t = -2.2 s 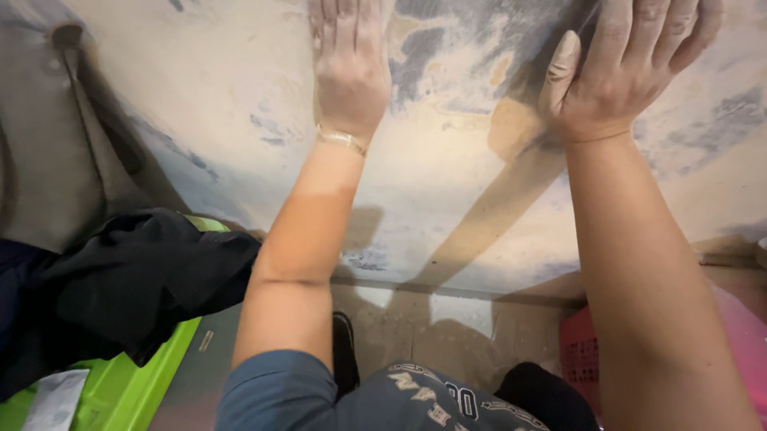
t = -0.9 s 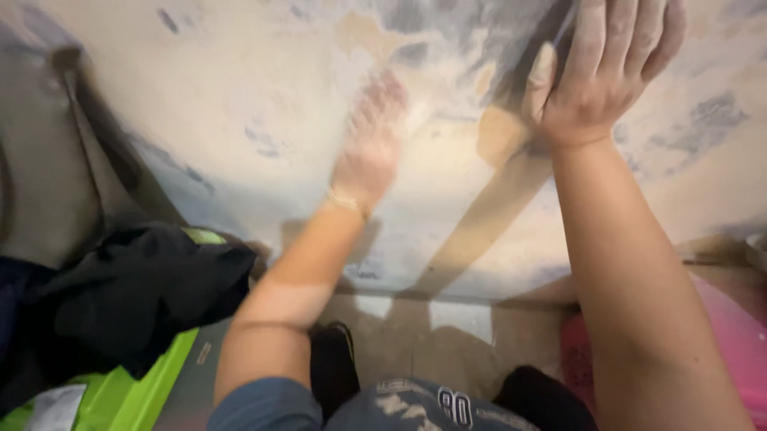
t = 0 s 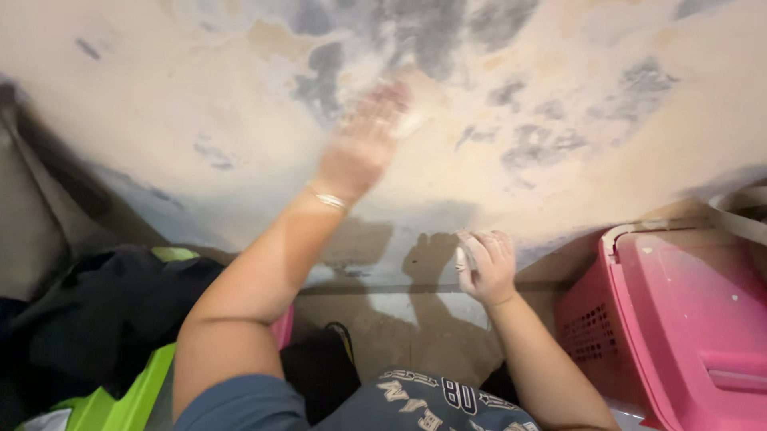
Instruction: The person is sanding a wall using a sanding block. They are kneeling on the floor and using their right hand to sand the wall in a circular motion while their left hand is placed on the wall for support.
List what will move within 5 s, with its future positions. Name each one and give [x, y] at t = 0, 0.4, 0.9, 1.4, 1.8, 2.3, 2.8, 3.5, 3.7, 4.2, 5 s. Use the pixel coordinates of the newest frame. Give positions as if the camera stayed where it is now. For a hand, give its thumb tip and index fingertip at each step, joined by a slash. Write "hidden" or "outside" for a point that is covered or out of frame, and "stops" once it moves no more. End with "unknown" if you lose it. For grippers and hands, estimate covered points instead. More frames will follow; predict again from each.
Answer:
sandpaper sheet: [410, 98] [478, 94] [477, 61] [364, 56] [451, 72] [448, 67] [369, 62] [409, 58] [398, 67] [402, 61] [341, 137]
left hand: [389, 123]/[404, 90] [444, 118]/[454, 85] [446, 96]/[456, 54] [352, 94]/[349, 55] [413, 105]/[418, 66] [411, 105]/[413, 65] [366, 100]/[354, 59] [402, 108]/[394, 64] [378, 104]/[370, 63] [387, 102]/[384, 57] [341, 164]/[333, 142]
right hand: [462, 248]/[465, 231] [450, 241]/[451, 228] [453, 244]/[456, 229] [458, 241]/[461, 226] [455, 242]/[459, 227] [450, 250]/[453, 232] [455, 245]/[459, 229] [462, 243]/[467, 226] [457, 252]/[462, 235] [452, 252]/[457, 233] [476, 218]/[478, 199]

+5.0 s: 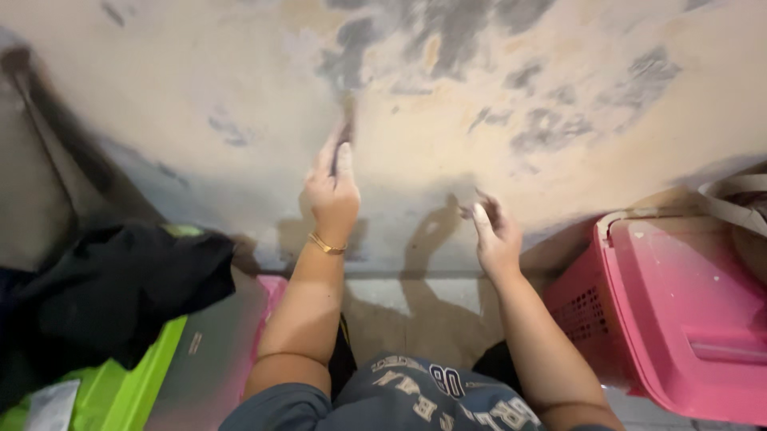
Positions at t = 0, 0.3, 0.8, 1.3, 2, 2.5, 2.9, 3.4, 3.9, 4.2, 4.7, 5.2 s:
sandpaper sheet: [348, 120] [415, 152] [541, 42] [492, 29] [497, 80] [502, 81] [489, 86] [496, 73] [501, 39] [499, 77] [498, 74] [491, 63]
left hand: [346, 146]/[339, 124] [393, 158]/[403, 149] [389, 221]/[392, 215] [392, 226]/[376, 201] [396, 222]/[377, 198] stops
right hand: [474, 207]/[475, 189] [451, 162]/[437, 154] [534, 84]/[535, 56] [512, 52]/[502, 18] [505, 87]/[491, 60] [508, 91]/[496, 63] [493, 97]/[480, 70] [505, 83]/[499, 53] [509, 64]/[504, 30] [495, 93]/[489, 62] [495, 89]/[485, 61] [495, 72]/[489, 45]

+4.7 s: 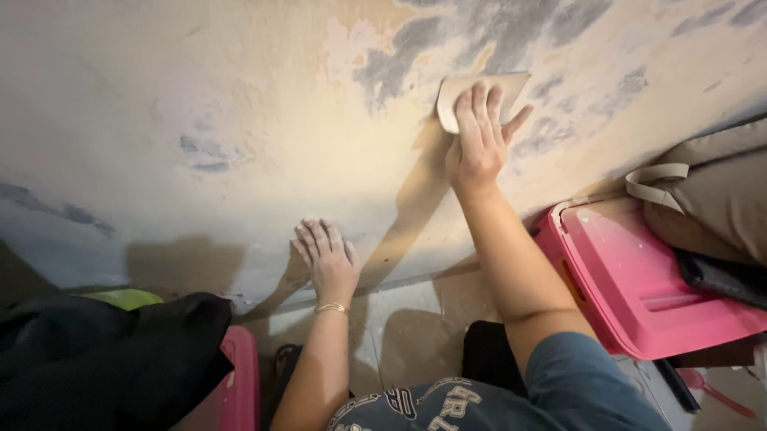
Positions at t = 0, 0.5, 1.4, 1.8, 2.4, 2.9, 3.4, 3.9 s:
sandpaper sheet: [477, 96] [473, 85] [470, 101] [469, 97] [489, 11] [468, 16] [425, 28] [410, 28]
right hand: [471, 111]/[465, 81] [476, 95]/[473, 66] [477, 108]/[466, 80] [474, 103]/[462, 79] [497, 51]/[479, 12] [482, 55]/[472, 21] [454, 75]/[437, 42] [447, 65]/[429, 32]

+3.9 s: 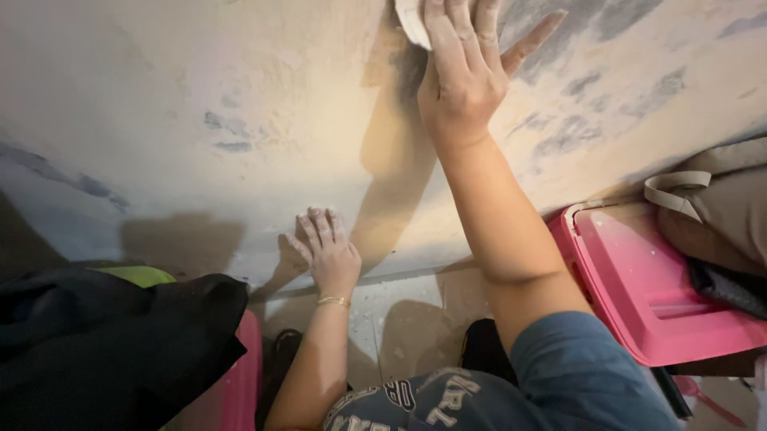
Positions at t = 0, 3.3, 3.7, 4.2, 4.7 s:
sandpaper sheet: [417, 19] hidden hidden hidden [316, 66]
left hand: [344, 241]/[330, 209] [332, 250]/[311, 218] [333, 251]/[304, 223] [332, 254]/[303, 225] [323, 251]/[288, 226]

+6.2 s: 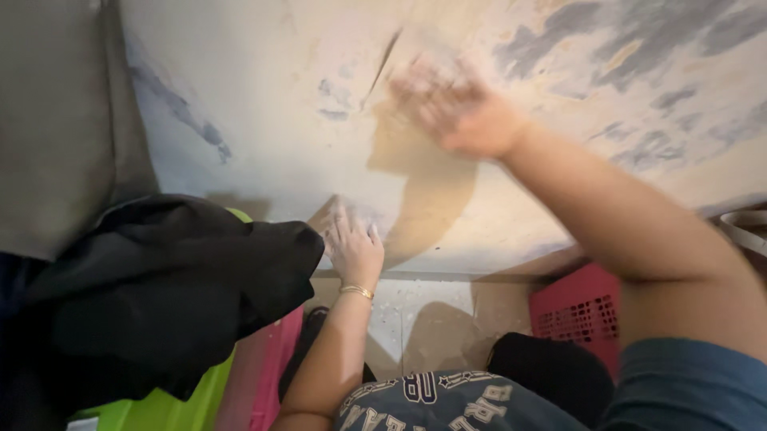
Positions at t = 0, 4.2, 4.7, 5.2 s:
left hand: [373, 222]/[360, 215] [390, 215]/[395, 196] [390, 216]/[395, 199] [389, 223]/[393, 204]

